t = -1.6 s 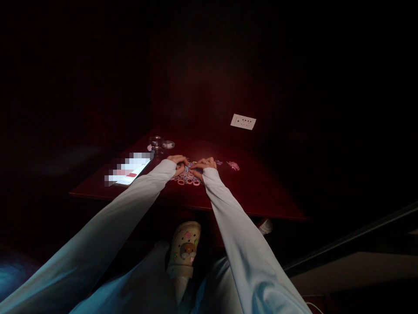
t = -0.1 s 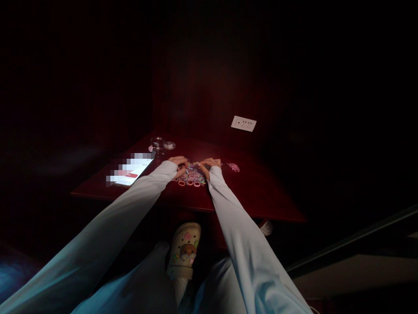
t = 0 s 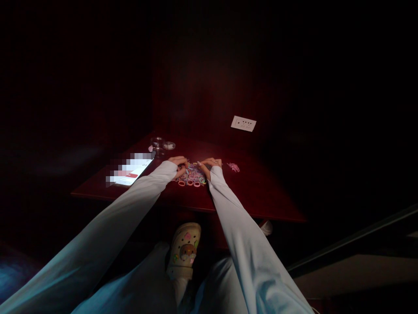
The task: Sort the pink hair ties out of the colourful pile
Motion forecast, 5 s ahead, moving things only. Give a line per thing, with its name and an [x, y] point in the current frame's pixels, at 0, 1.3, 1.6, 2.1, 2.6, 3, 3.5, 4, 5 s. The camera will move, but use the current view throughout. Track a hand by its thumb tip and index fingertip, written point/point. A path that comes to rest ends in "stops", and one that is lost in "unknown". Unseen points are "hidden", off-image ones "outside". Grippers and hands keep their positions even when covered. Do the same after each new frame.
pink hair tie: [194, 164] [235, 168] hidden hidden hidden hidden hidden hidden hidden
pink hair tie: hidden hidden hidden hidden hidden [194, 172] [193, 171] [196, 167] [203, 163]
left hand: [183, 167]/[186, 170] [184, 170]/[185, 169] [182, 166]/[186, 167] [187, 170]/[192, 172] [188, 171]/[189, 173] [189, 171]/[188, 173] [189, 171]/[188, 173] [189, 170]/[190, 169] [192, 168]/[190, 170]
right hand: [198, 161]/[198, 165] [247, 162]/[243, 165] [232, 161]/[228, 162] [201, 171]/[195, 177] [198, 172]/[195, 170] [193, 174]/[193, 172] [192, 173]/[193, 172] [196, 167]/[195, 168] [200, 163]/[197, 166]

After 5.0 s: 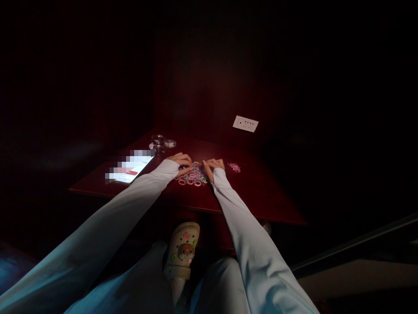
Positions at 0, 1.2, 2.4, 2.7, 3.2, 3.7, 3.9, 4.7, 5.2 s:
pink hair tie: [204, 162] [197, 167] [235, 166] hidden hidden hidden hidden hidden hidden
left hand: [193, 167]/[191, 169] [193, 169]/[191, 167] [190, 165]/[190, 167] [188, 162]/[191, 165] [187, 160]/[189, 165] [183, 155]/[184, 161] [183, 156]/[184, 162] [186, 159]/[186, 166] [187, 159]/[186, 166]
right hand: [201, 162]/[197, 165] [197, 166]/[197, 167] [247, 162]/[243, 163] [222, 158]/[216, 167] [206, 156]/[199, 172] [209, 155]/[200, 171] [205, 156]/[198, 171] [202, 160]/[198, 170] [192, 172]/[194, 171]

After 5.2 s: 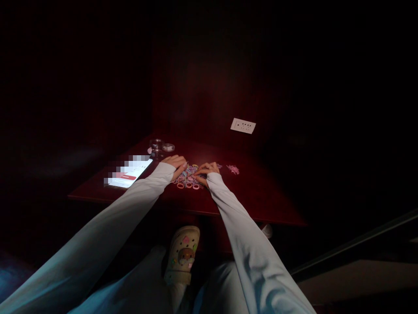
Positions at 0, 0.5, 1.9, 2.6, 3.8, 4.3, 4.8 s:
pink hair tie: [194, 175] [195, 166] [192, 169] [192, 166] stops
left hand: [185, 163]/[184, 169] [186, 163]/[187, 167] [193, 173]/[190, 174] [191, 169]/[188, 174] [192, 174]/[190, 172] [191, 170]/[189, 172] [191, 169]/[189, 172]
right hand: [191, 175]/[192, 175] [194, 165]/[196, 169] [190, 165]/[189, 168] unknown

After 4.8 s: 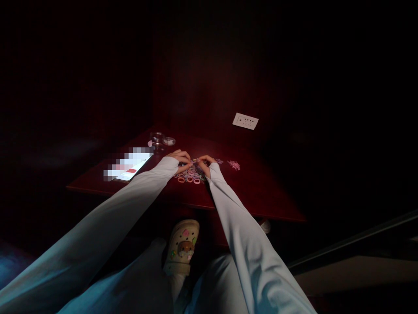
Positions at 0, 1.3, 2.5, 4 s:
pink hair tie: [195, 161] [234, 165] hidden hidden
left hand: [191, 164]/[190, 166] [190, 162]/[189, 167] [181, 153]/[185, 153] [178, 156]/[182, 154]
right hand: [195, 157]/[195, 162] [247, 159]/[244, 158] [203, 158]/[201, 161] [199, 158]/[198, 161]

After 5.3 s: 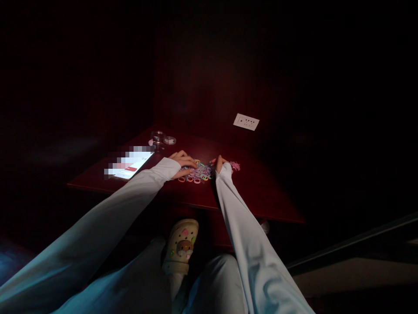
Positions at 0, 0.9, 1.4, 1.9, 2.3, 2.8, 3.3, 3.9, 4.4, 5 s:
left hand: [192, 170]/[197, 169] [189, 160]/[193, 161] [189, 160]/[193, 161] [180, 153]/[184, 151] [174, 152]/[179, 148] [170, 150]/[176, 151] [174, 152]/[177, 153] stops
right hand: [220, 152]/[210, 162] [216, 164]/[213, 166] [208, 165]/[206, 163] [218, 165]/[215, 165] [214, 165]/[207, 161] [190, 169]/[184, 161] [195, 165]/[191, 162] [186, 171]/[183, 162] [184, 171]/[180, 168] [192, 170]/[184, 172]

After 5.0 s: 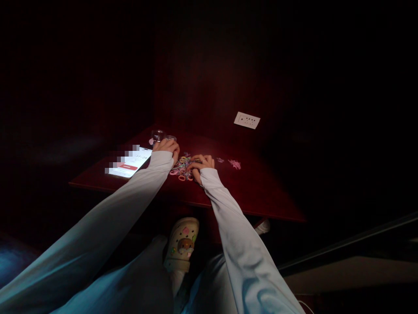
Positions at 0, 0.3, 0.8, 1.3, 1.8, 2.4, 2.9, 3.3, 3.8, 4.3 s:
left hand: [175, 151]/[177, 154] [175, 151]/[177, 154] [176, 153]/[177, 153] [176, 153]/[177, 153] [176, 152]/[178, 154] [192, 170]/[194, 168] [190, 169]/[191, 168] [191, 167]/[191, 166] [188, 166]/[192, 165] [188, 164]/[191, 164]
right hand: [193, 169]/[185, 171] [195, 167]/[187, 166] [195, 167]/[188, 169] [203, 161]/[196, 166] [202, 163]/[193, 166] [206, 161]/[199, 164] [203, 167]/[194, 172] [203, 165]/[195, 166] [203, 164]/[197, 164] [195, 167]/[197, 165]

